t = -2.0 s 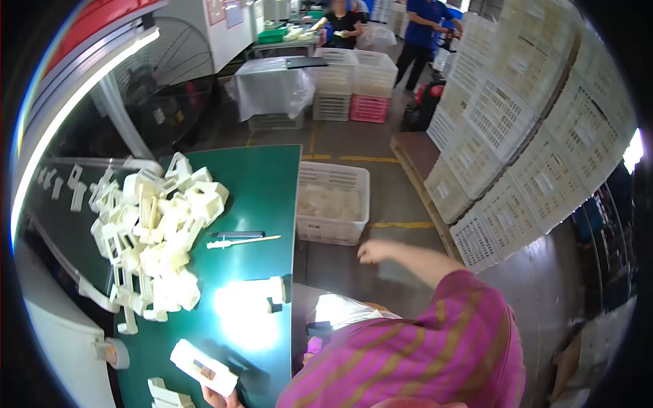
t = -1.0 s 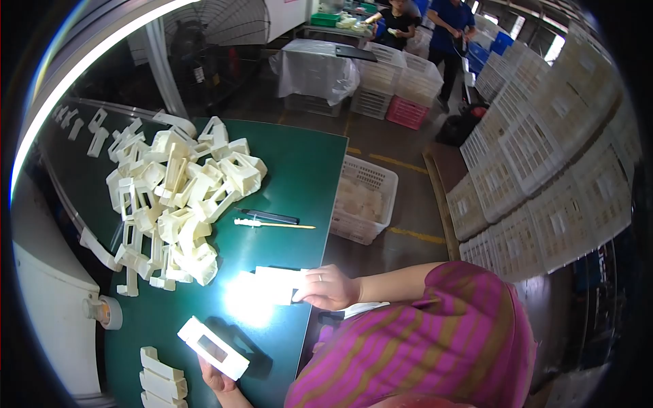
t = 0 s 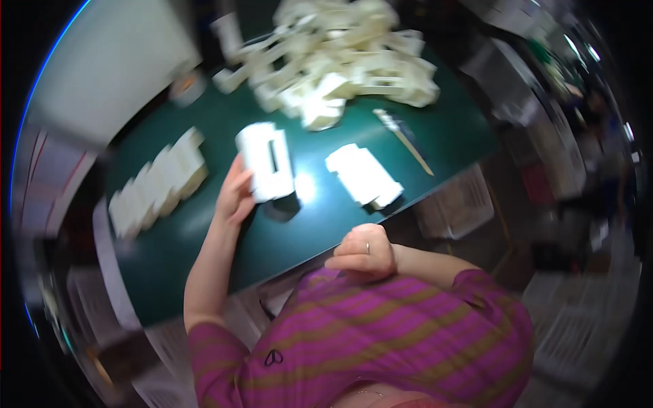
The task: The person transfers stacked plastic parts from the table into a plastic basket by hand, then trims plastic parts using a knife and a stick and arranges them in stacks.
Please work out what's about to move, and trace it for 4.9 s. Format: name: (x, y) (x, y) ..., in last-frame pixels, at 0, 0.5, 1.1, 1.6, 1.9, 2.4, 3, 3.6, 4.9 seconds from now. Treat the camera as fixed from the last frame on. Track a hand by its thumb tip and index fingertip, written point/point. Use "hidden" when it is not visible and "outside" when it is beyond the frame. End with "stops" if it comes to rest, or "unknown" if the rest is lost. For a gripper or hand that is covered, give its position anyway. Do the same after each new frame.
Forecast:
stack of cream plastic parts: (266, 161) (164, 369) (191, 325) (186, 316) stops
stack of cream plastic parts: (122, 216) (122, 216) (122, 216) (122, 216) (122, 216) (129, 215) (164, 345) (199, 329) (196, 330)
stack of cream plastic parts: (140, 202) (140, 202) (140, 202) (140, 202) (140, 202) (140, 202) (140, 202) (140, 202) (149, 192)
left hand: (253, 169)/(257, 144) (171, 374)/(159, 372) (193, 323)/(195, 331) (193, 311)/(194, 319) (136, 343)/(132, 348) (125, 217)/(115, 216) (167, 350)/(166, 352) (201, 327)/(201, 335) (145, 191)/(132, 193)
right hand: (337, 262)/(330, 263) (254, 296)/(246, 299) (222, 301)/(188, 297) (229, 299)/(197, 294) (223, 301)/(190, 297) (214, 307)/(184, 299) (217, 306)/(188, 301) (226, 304)/(195, 302) (219, 310)/(191, 305)

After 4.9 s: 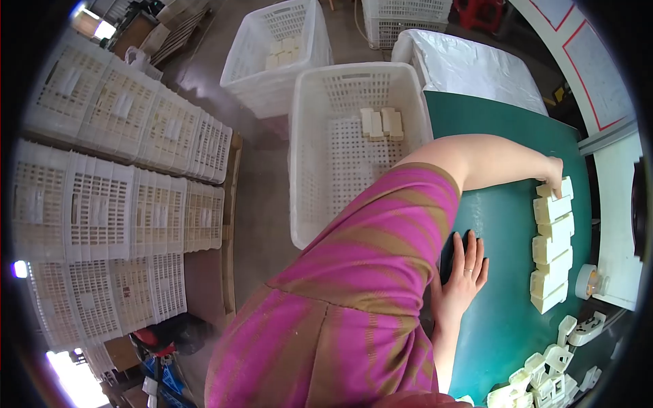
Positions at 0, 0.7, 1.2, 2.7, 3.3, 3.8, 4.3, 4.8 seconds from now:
stack of cream plastic parts: (554, 199) (503, 72) (338, 122) hidden (352, 126) stops
stack of cream plastic parts: (553, 239) (553, 239) (553, 239) (552, 237) (473, 85) (330, 123) (332, 132) (337, 128)
left hand: (558, 200)/(558, 168) (495, 86)/(499, 74) (339, 124)/(327, 117) (557, 242)/(564, 208) (469, 61)/(473, 53) (335, 125)/(323, 116) (335, 135)/(321, 127) (347, 147)/(339, 130)

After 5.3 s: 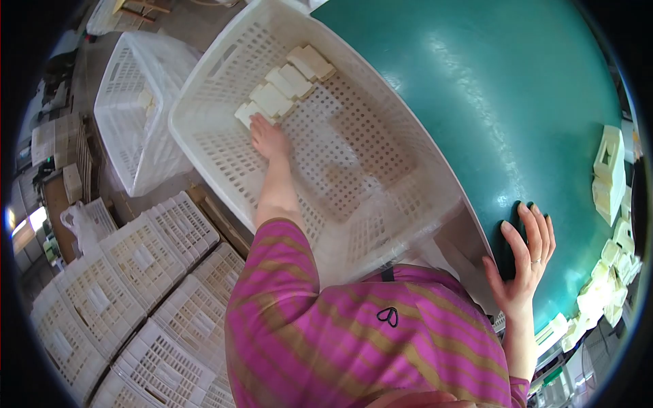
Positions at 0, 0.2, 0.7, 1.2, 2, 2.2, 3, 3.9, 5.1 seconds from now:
stack of cream plastic parts: (609, 163) (609, 163) (609, 163) (601, 149) (609, 189) (602, 171) (185, 223) (344, 94) hidden
left hand: (276, 124)/(256, 115) (282, 136)/(257, 118) outside (607, 150)/(601, 108) (612, 205)/(612, 164) (598, 186)/(594, 136) (201, 240)/(164, 193) (350, 101)/(331, 97) (620, 228)/(621, 189)
right hand: (491, 256)/(506, 225) (491, 265)/(508, 232) (485, 268)/(515, 253) (497, 269)/(506, 257) (511, 281)/(523, 267) (506, 276)/(518, 261) (506, 274)/(511, 264) (478, 227)/(493, 176) (520, 262)/(516, 238)

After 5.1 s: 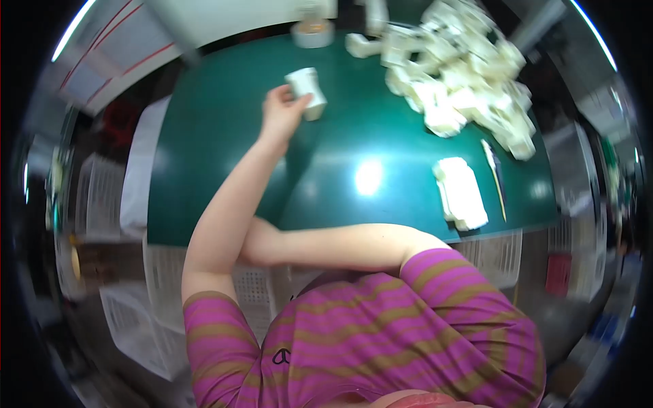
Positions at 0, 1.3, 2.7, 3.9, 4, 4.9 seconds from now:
stack of cream plastic parts: (460, 193) (312, 205) (271, 200) (271, 200) (271, 200) (225, 213)
white basket with plastic liner: (141, 326) (141, 326) (144, 335) (130, 284) (129, 275) (126, 276)
left hand: (310, 96)/(289, 90) (321, 214)/(279, 179) (147, 319)/(143, 325) (134, 246)/(134, 251) (132, 239)/(132, 243) (204, 204)/(191, 189)
right hand: (220, 248)/(222, 241) (340, 228)/(318, 206) (163, 244)/(146, 231) (150, 239)/(138, 225) (150, 238)/(139, 224) (242, 241)/(226, 219)

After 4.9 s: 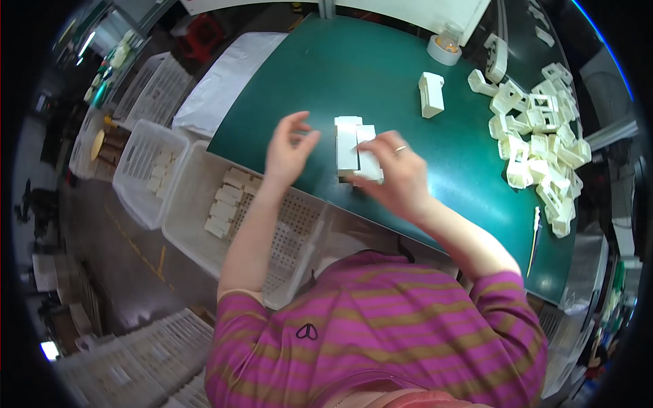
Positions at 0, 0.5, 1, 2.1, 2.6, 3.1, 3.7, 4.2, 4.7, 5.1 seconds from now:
stack of cream plastic parts: (357, 151) (360, 140) (204, 114) (237, 128) stops
left hand: (316, 136)/(305, 117) (362, 154)/(337, 125) (200, 122)/(197, 106) (461, 182)/(471, 171) (527, 254)/(533, 252) (531, 294)/(529, 289) (531, 280)/(531, 280) stops
right hand: (357, 183)/(359, 156) (370, 178)/(368, 159) (372, 178)/(365, 168) unknown

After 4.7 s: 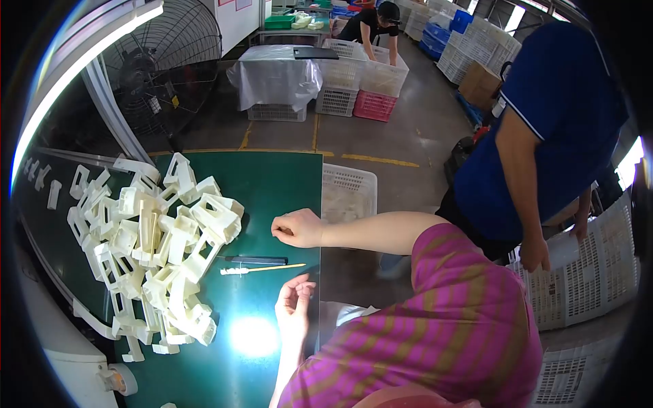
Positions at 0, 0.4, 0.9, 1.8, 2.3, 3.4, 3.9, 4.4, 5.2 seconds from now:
left hand: (307, 287)/(305, 277) (308, 287)/(306, 277) (308, 287)/(306, 277) (310, 287)/(307, 277) (302, 294)/(305, 288) (262, 406)/(239, 407) stops
right hand: (277, 235)/(279, 232) (277, 235)/(279, 232) (277, 235)/(280, 233) (277, 236)/(280, 234) (270, 242)/(272, 244) (250, 283)/(254, 287) (251, 274)/(254, 279) (257, 271)/(259, 275) (261, 270)/(265, 266)

